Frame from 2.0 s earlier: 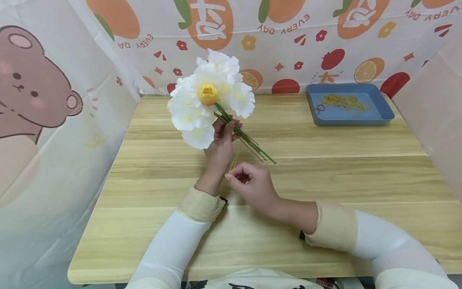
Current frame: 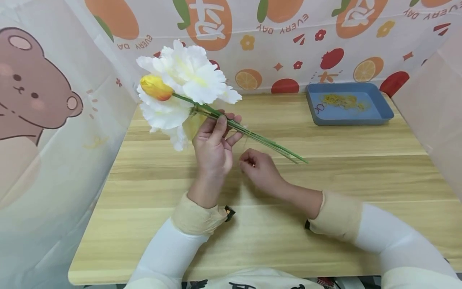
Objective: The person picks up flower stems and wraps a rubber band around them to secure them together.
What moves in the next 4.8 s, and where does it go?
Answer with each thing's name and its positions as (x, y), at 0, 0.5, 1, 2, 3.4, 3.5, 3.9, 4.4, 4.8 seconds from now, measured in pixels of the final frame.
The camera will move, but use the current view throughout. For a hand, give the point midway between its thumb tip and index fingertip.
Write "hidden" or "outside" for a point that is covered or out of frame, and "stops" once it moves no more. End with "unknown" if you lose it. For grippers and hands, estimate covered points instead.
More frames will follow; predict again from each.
bunch of white and yellow artificial flowers: (201, 107) (217, 108) (240, 109) (216, 109) (228, 107) (233, 108) (237, 109) (239, 110) (216, 109)
yellow rubber band: (244, 145) (241, 165) (263, 153) (249, 150) (258, 149) (259, 152) (259, 156) (254, 160) (251, 146)
left hand: (212, 113) (225, 120) (236, 127) (222, 117) (231, 121) (232, 123) (232, 124) (233, 124) (223, 119)
right hand: (227, 164) (229, 185) (265, 158) (236, 165) (267, 151) (268, 153) (264, 161) (253, 170) (233, 171)

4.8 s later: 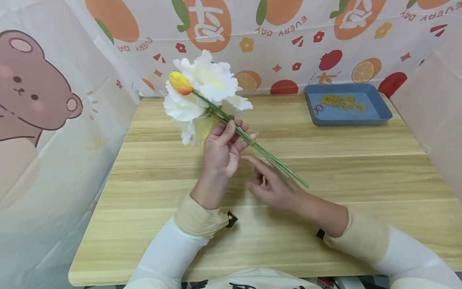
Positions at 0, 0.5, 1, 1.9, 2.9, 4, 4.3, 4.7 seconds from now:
bunch of white and yellow artificial flowers: (215, 110) (239, 109) (246, 112) (241, 111) (224, 109) (238, 112) (245, 113) (241, 114)
yellow rubber band: (250, 147) (259, 160) (263, 168) (258, 170) (262, 165) (259, 162) stops
left hand: (223, 120) (239, 127) (243, 129) (237, 127) (225, 121) (237, 127) (242, 130) (240, 129)
right hand: (233, 171) (252, 173) (263, 175) (257, 186) (261, 179) (254, 164) (255, 159) (250, 157)

